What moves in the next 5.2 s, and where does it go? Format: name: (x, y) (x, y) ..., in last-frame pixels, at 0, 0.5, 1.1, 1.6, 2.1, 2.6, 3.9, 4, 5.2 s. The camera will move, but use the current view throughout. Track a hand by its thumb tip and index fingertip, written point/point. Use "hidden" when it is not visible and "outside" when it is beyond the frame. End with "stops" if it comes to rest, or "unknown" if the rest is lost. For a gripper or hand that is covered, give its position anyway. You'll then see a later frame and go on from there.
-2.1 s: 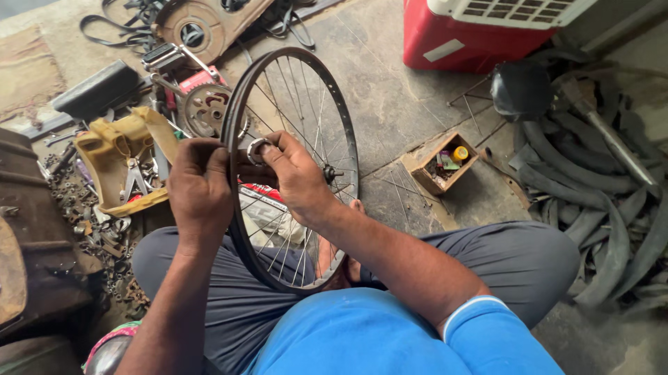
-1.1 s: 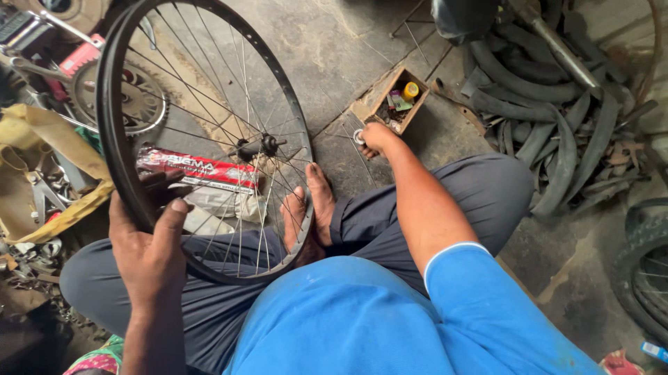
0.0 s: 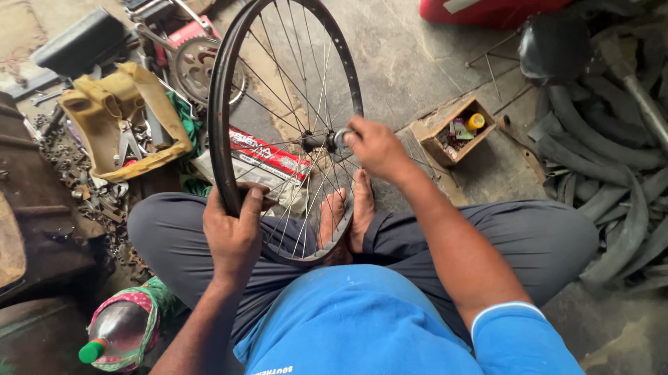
black spoked bicycle wheel: (287, 127) (288, 137) (284, 142) (285, 144) (286, 150) (287, 153) (283, 150) stops
round metal spoke wrench: (343, 139) (337, 134) (243, 105) (242, 113) (239, 111) (241, 104) (261, 118) (257, 102) (235, 128)
left hand: (256, 190)/(251, 187) (240, 121)/(234, 96) (217, 125)/(191, 87) (220, 130)/(204, 98) (223, 126)/(207, 95) (223, 122)/(209, 92) (212, 110)/(217, 97) (210, 110)/(216, 97) (209, 112)/(217, 104)
right hand: (350, 135)/(351, 129) (339, 130)/(337, 127) (242, 121)/(245, 103) (242, 125)/(240, 107) (239, 106)/(235, 93) (221, 115)/(240, 100) (264, 117)/(258, 111) (261, 100)/(255, 96) (236, 139)/(228, 121)

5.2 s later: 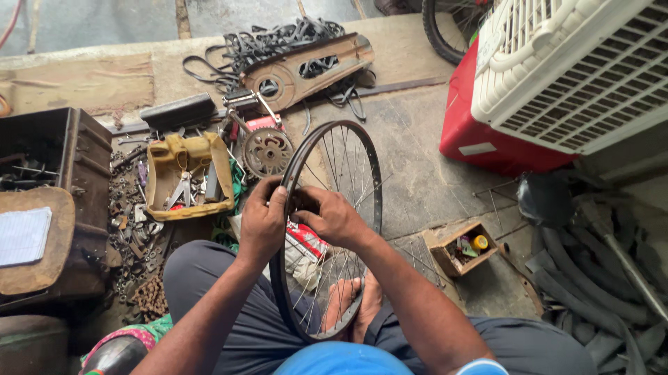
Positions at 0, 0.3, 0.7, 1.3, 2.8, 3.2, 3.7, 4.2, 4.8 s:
round metal spoke wrench: (296, 205) (295, 204) (310, 199) (335, 192) (317, 191) (324, 202) (309, 206) stops
left hand: (282, 189)/(288, 184) (281, 188)/(285, 182) (283, 205)/(284, 195) (318, 207)/(308, 174) (305, 214)/(295, 177) (290, 206)/(299, 194) stops
right hand: (295, 213)/(292, 198) (291, 212)/(297, 198) (299, 205)/(301, 196) (333, 186)/(337, 179) (308, 191)/(314, 187) (322, 197)/(325, 186) (307, 194)/(302, 197) (299, 212)/(307, 198) (295, 206)/(309, 199)

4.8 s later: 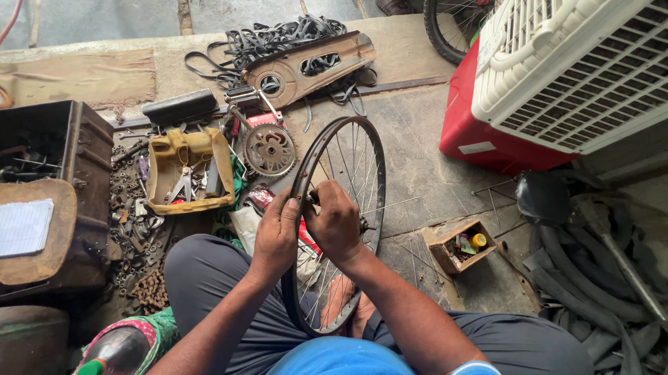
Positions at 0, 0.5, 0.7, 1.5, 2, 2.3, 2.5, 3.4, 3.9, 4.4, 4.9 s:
round metal spoke wrench: (313, 198) (318, 193) (342, 183) (321, 191) (322, 184) (322, 182) (322, 183) (331, 195) (332, 195) (337, 188) (373, 210)
left hand: (292, 201)/(297, 187) (292, 222)/(295, 209) (303, 200)/(308, 190) (308, 181)/(307, 165) (305, 182)/(304, 165) (307, 180)/(303, 165) (306, 180)/(302, 164) (304, 176)/(304, 161) (277, 169)/(278, 161) (316, 190)/(319, 183) (324, 186)/(327, 186)
right hand: (299, 201)/(313, 194) (317, 194)/(317, 187) (339, 185)/(348, 178) (319, 196)/(310, 182) (306, 181)/(322, 181) (304, 177)/(323, 182) (303, 178)/(322, 182) (327, 205)/(331, 200) (322, 204)/(332, 200) (330, 194)/(339, 192) (377, 204)/(369, 197)

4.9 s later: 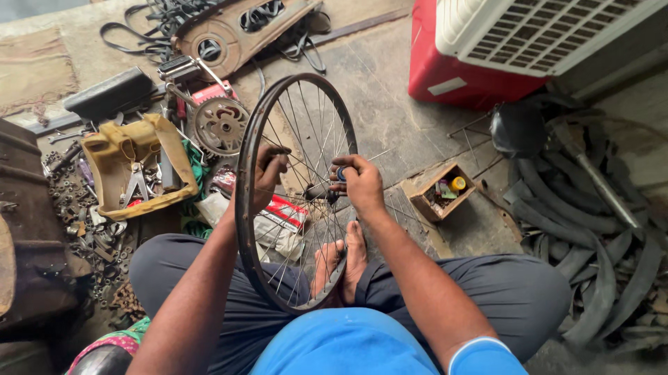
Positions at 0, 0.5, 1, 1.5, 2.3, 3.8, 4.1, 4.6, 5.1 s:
black spoked bicycle wheel: (299, 193) (296, 194) (294, 193) (294, 193) (293, 191) (293, 191) (294, 189) (306, 179) (306, 179)
round metal spoke wrench: (341, 174) (320, 175) hidden hidden hidden hidden hidden hidden hidden
thin silver spoke: (372, 158) (372, 158) (372, 158) (372, 158) (363, 163) (326, 152) hidden hidden hidden
left hand: (282, 158)/(287, 157) (289, 147)/(294, 160) (286, 148)/(289, 150) (282, 191)/(282, 193) (303, 181)/(311, 191) (286, 190)/(294, 194) (249, 196)/(257, 197) (181, 121)/(192, 115) (185, 157)/(185, 148)
right hand: (344, 167)/(335, 160) (315, 176)/(312, 167) (314, 181)/(315, 172) (317, 179)/(317, 174) (351, 179)/(348, 179) (327, 174)/(332, 178) (335, 192)/(337, 186) (335, 158)/(353, 115) (419, 230)/(420, 226)

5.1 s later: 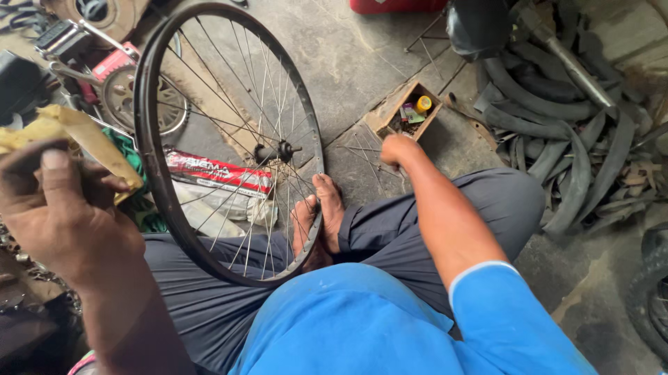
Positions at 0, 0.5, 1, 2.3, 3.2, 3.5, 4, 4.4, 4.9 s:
round metal spoke wrench: hidden hidden hidden hidden (315, 117) (241, 129) (196, 137) (178, 141) (173, 140)
bunch of loose spokes: (367, 154) (367, 154) (367, 154) (377, 167) (359, 146) stops
left hand: (57, 156)/(49, 145) (275, 201)/(284, 168) (267, 201)/(264, 163) (204, 212)/(179, 184) (184, 183)/(175, 139) (183, 182)/(171, 141) (138, 164)/(124, 139) (145, 167)/(137, 143) (148, 165)/(137, 142)
right hand: (392, 162)/(393, 158) (341, 112)/(340, 110) (277, 208)/(272, 198) (363, 152)/(362, 138) (314, 110)/(309, 107) (245, 142)/(245, 127) (193, 156)/(195, 138) (175, 159)/(179, 140) (178, 135)/(168, 129)

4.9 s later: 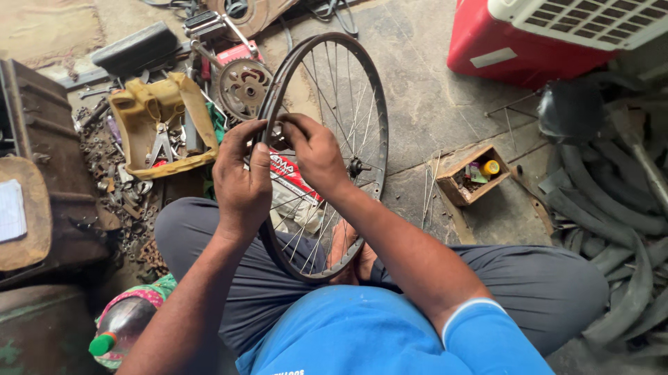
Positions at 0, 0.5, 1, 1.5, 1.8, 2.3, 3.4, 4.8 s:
round metal spoke wrench: (279, 130) (278, 130) (292, 128) (307, 130) (302, 132) (294, 134) (302, 132) (343, 152)
left hand: (262, 144)/(261, 124) (263, 146)/(264, 125) (274, 146)/(267, 116) (288, 150)/(261, 117) (292, 150)/(265, 115) (286, 150)/(267, 116) (292, 155)/(271, 118) (332, 162)/(324, 126)
right hand: (286, 127)/(277, 120) (276, 146)/(276, 119) (269, 127)/(295, 132) (297, 141)/(297, 116) (300, 139)/(297, 125) (296, 117)/(287, 142) (281, 132)/(296, 129) (349, 151)/(340, 150)

